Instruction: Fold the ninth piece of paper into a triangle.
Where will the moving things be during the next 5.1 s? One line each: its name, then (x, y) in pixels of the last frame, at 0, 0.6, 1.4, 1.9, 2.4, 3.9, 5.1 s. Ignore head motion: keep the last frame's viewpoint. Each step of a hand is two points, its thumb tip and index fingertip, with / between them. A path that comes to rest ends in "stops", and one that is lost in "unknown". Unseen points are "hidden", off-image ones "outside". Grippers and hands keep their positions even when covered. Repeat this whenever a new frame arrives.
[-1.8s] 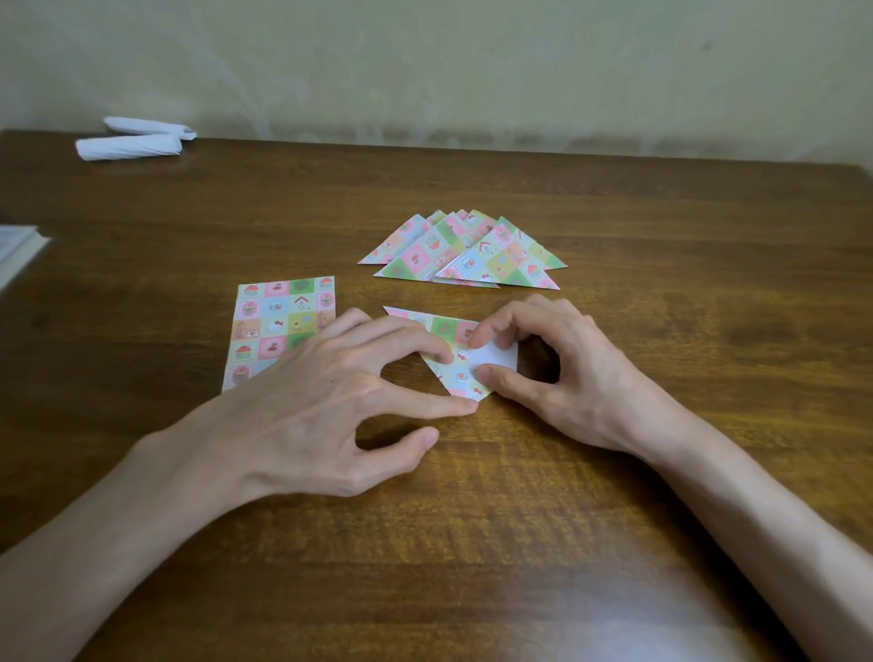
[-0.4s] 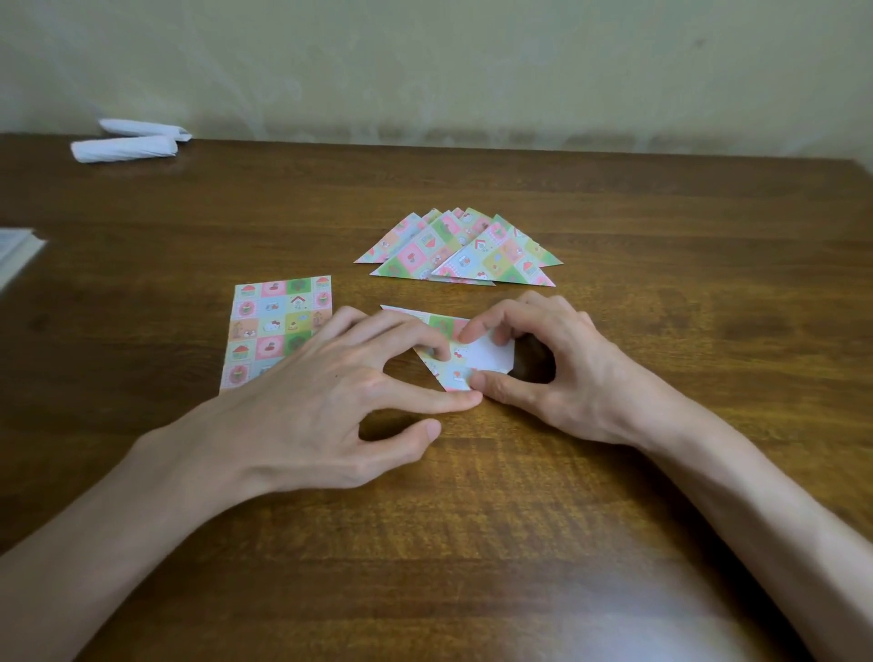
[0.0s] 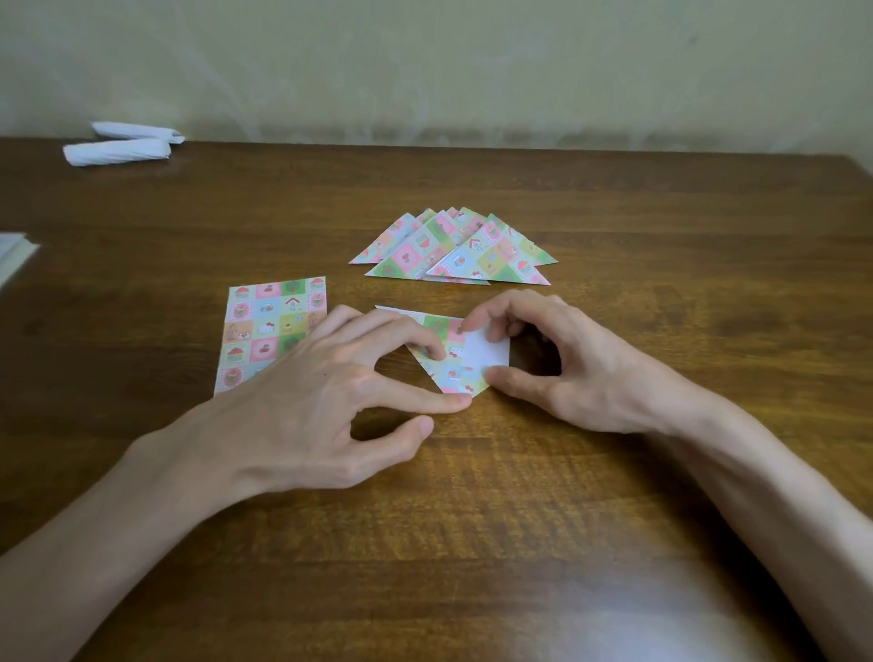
pastel patterned origami paper: (458, 349) (457, 350) (459, 353) (459, 352) (457, 363) (470, 386) (453, 350)
left hand: (433, 418)/(475, 401) (446, 416)/(458, 396) (481, 397)/(468, 349) (483, 390)/(472, 350) (473, 404)/(461, 287) (442, 396)/(448, 346) (419, 342)/(445, 258)
right hand: (485, 378)/(467, 332) (515, 368)/(473, 324) (468, 388)/(457, 324) (500, 376)/(470, 322) (485, 343)/(475, 318) (480, 378)/(465, 331) (457, 424)/(428, 385)

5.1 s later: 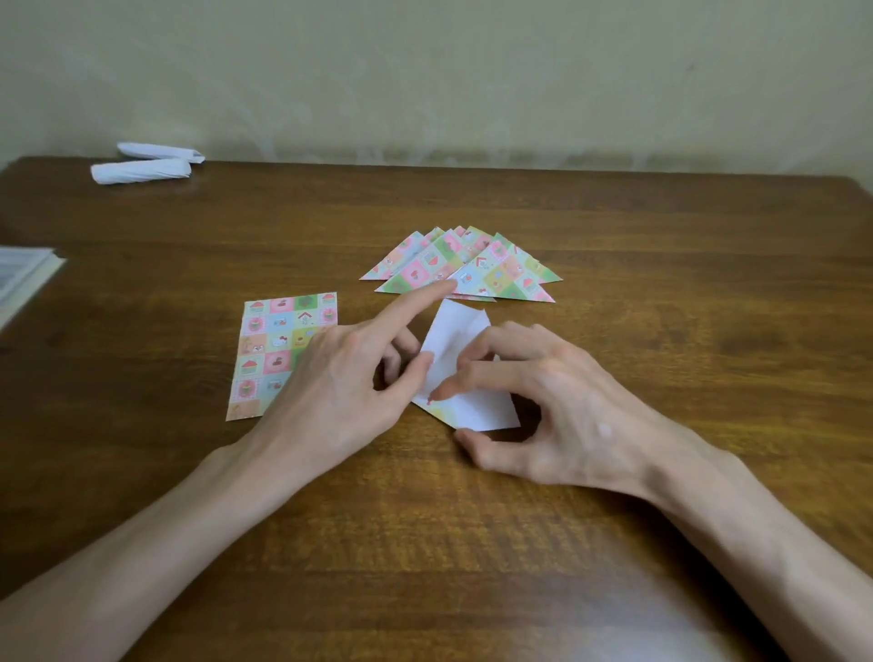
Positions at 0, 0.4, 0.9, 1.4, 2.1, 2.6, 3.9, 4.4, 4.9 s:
left hand: (427, 357)/(453, 277) (422, 354)/(450, 344) (426, 383)/(442, 379) (436, 405)/(429, 404) (438, 386)/(422, 396) (439, 385)/(424, 384) (429, 393)/(438, 379) stops
right hand: (463, 438)/(435, 400) (452, 457)/(441, 387) (460, 424)/(451, 406) (464, 391)/(469, 406) (456, 360)/(482, 373) (455, 364)/(474, 367) (458, 357)/(479, 360) (459, 361)/(481, 354) (455, 365)/(472, 361)

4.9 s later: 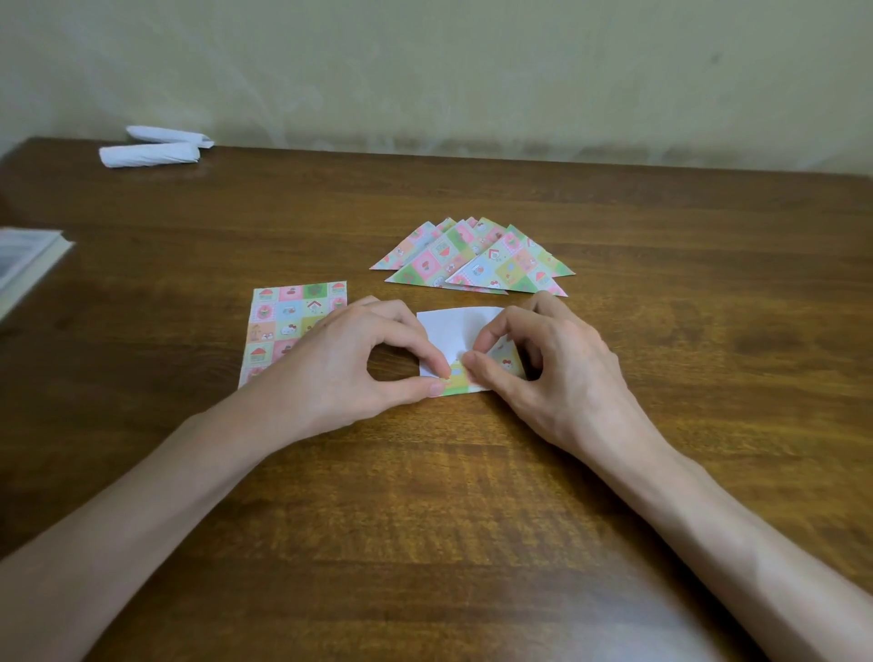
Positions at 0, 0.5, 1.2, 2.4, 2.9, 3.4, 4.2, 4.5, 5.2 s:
left hand: (445, 387)/(453, 371) (445, 388)/(452, 373) (447, 388)/(455, 373) (431, 390)/(456, 372) (418, 384)/(457, 374) (443, 392)/(454, 373) (479, 374)/(468, 374) (478, 378)/(465, 373) (465, 381)/(461, 375)
right hand: (466, 358)/(483, 354) (471, 357)/(483, 355) (453, 385)/(479, 357) (430, 393)/(476, 357) (432, 390)/(475, 358) (458, 385)/(474, 338) (489, 386)/(489, 327) (503, 387)/(490, 320) (493, 374)/(497, 309)

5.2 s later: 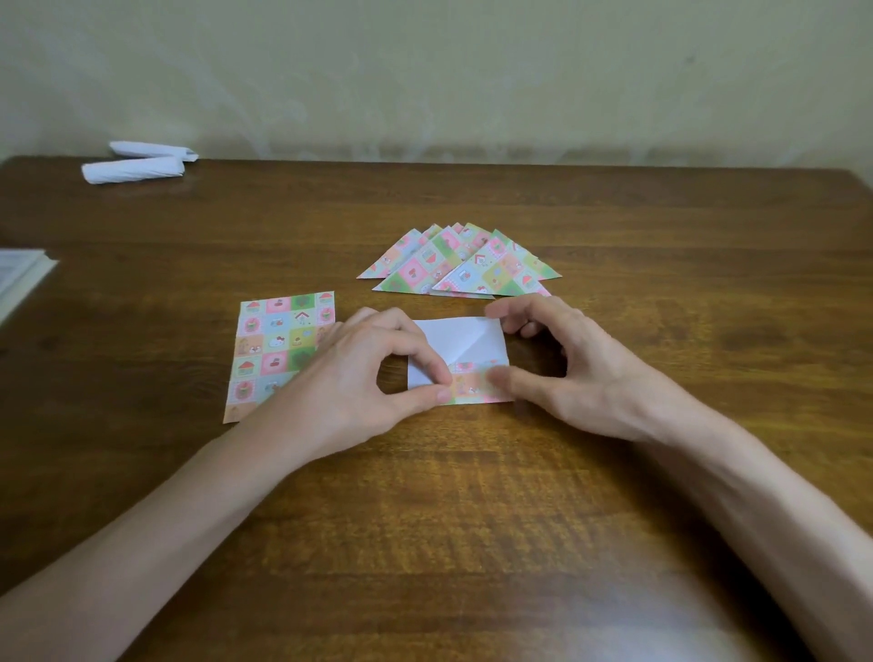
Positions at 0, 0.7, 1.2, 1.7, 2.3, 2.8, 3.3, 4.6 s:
pastel patterned origami paper: (458, 360) (458, 360) (458, 360) (459, 360) (461, 360) (472, 382) (465, 373) (436, 381)
left hand: (454, 387)/(450, 382) (438, 397)/(455, 379) (439, 397)/(454, 378) (449, 393)/(453, 376) (447, 396)/(443, 341) (433, 394)/(433, 385) (460, 389)/(457, 366) (443, 400)/(454, 325)
right hand: (482, 379)/(484, 314) (487, 392)/(482, 315) (472, 386)/(480, 311) (467, 387)/(477, 304) (502, 372)/(489, 298) (487, 341)/(474, 307) (498, 354)/(485, 326) (467, 370)/(463, 359)

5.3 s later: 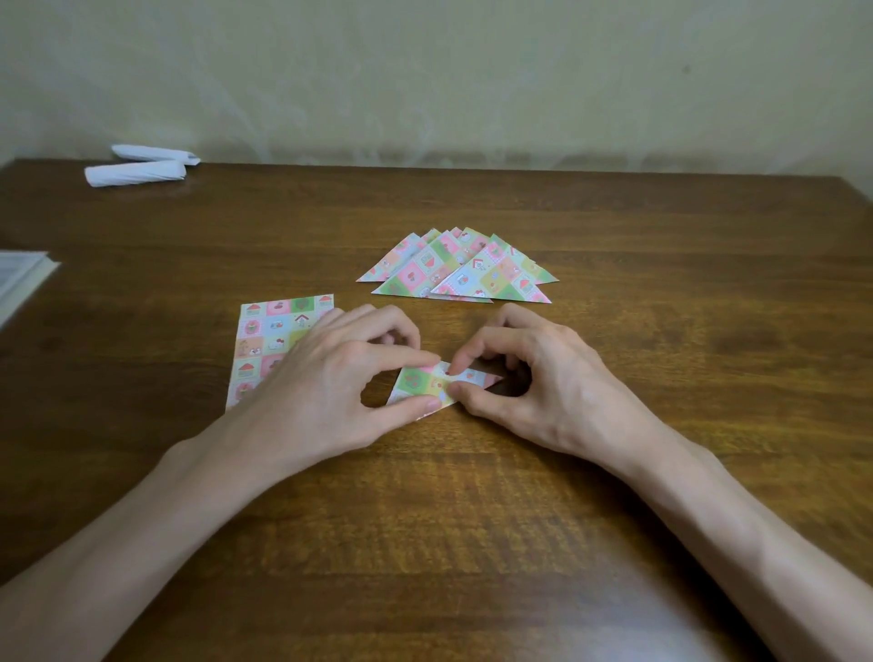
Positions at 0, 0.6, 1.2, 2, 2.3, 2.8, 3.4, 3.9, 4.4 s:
pastel patterned origami paper: (434, 386) (428, 387) (427, 389) (429, 387) (430, 388) (429, 387) (427, 378) (429, 368) (443, 378)
left hand: (440, 399)/(445, 365) (412, 422)/(422, 398) (392, 436)/(420, 400) (416, 430)/(425, 399) (414, 429)/(425, 399) (412, 429)/(426, 398) (411, 423)/(423, 333) (405, 403)/(416, 351) (402, 387)/(415, 320)
right hand: (453, 390)/(455, 373) (420, 409)/(456, 373) (394, 424)/(454, 378) (443, 393)/(441, 364) (482, 375)/(457, 346) (501, 377)/(474, 326) (451, 379)/(460, 339) (463, 363)/(473, 364) (481, 364)/(481, 365)

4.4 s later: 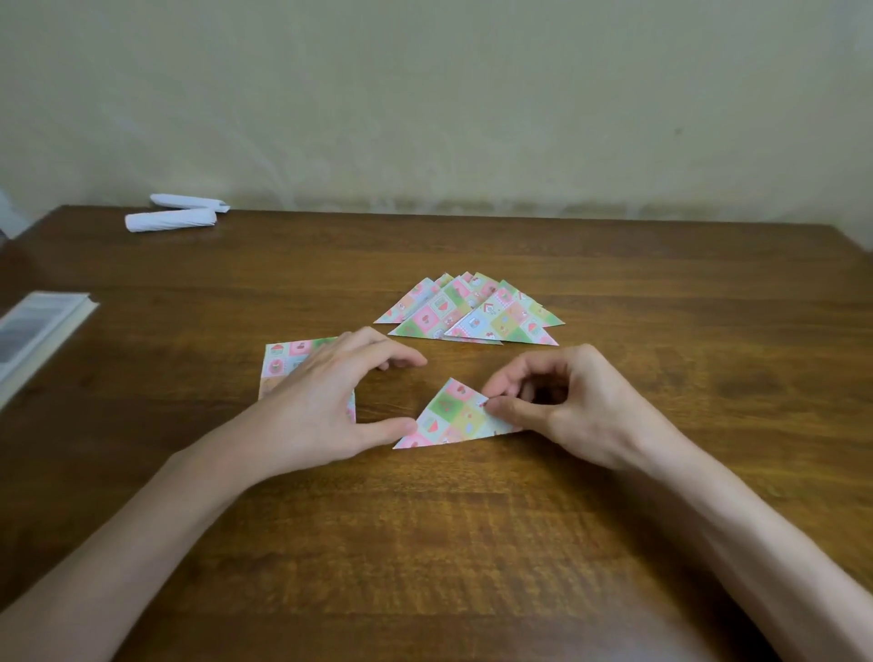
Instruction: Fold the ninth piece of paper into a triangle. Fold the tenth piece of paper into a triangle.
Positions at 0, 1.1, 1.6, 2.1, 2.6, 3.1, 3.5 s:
pastel patterned origami paper: (457, 419) (438, 329) (449, 329) stops
pastel patterned origami paper: (292, 366) (293, 413) (370, 364) (475, 393) (477, 414) (469, 414) (463, 417)
left hand: (418, 427)/(430, 362) (333, 410)/(315, 347) (417, 390)/(408, 307) (411, 386)/(427, 384) (436, 459)/(445, 444) (430, 438)/(442, 426) (429, 428)/(437, 420)
right hand: (492, 406)/(493, 406) (437, 357)/(427, 349) (407, 404)/(402, 378) (519, 393)/(511, 392) (479, 457)/(469, 449) (484, 414)/(496, 438) (481, 411)/(476, 401)

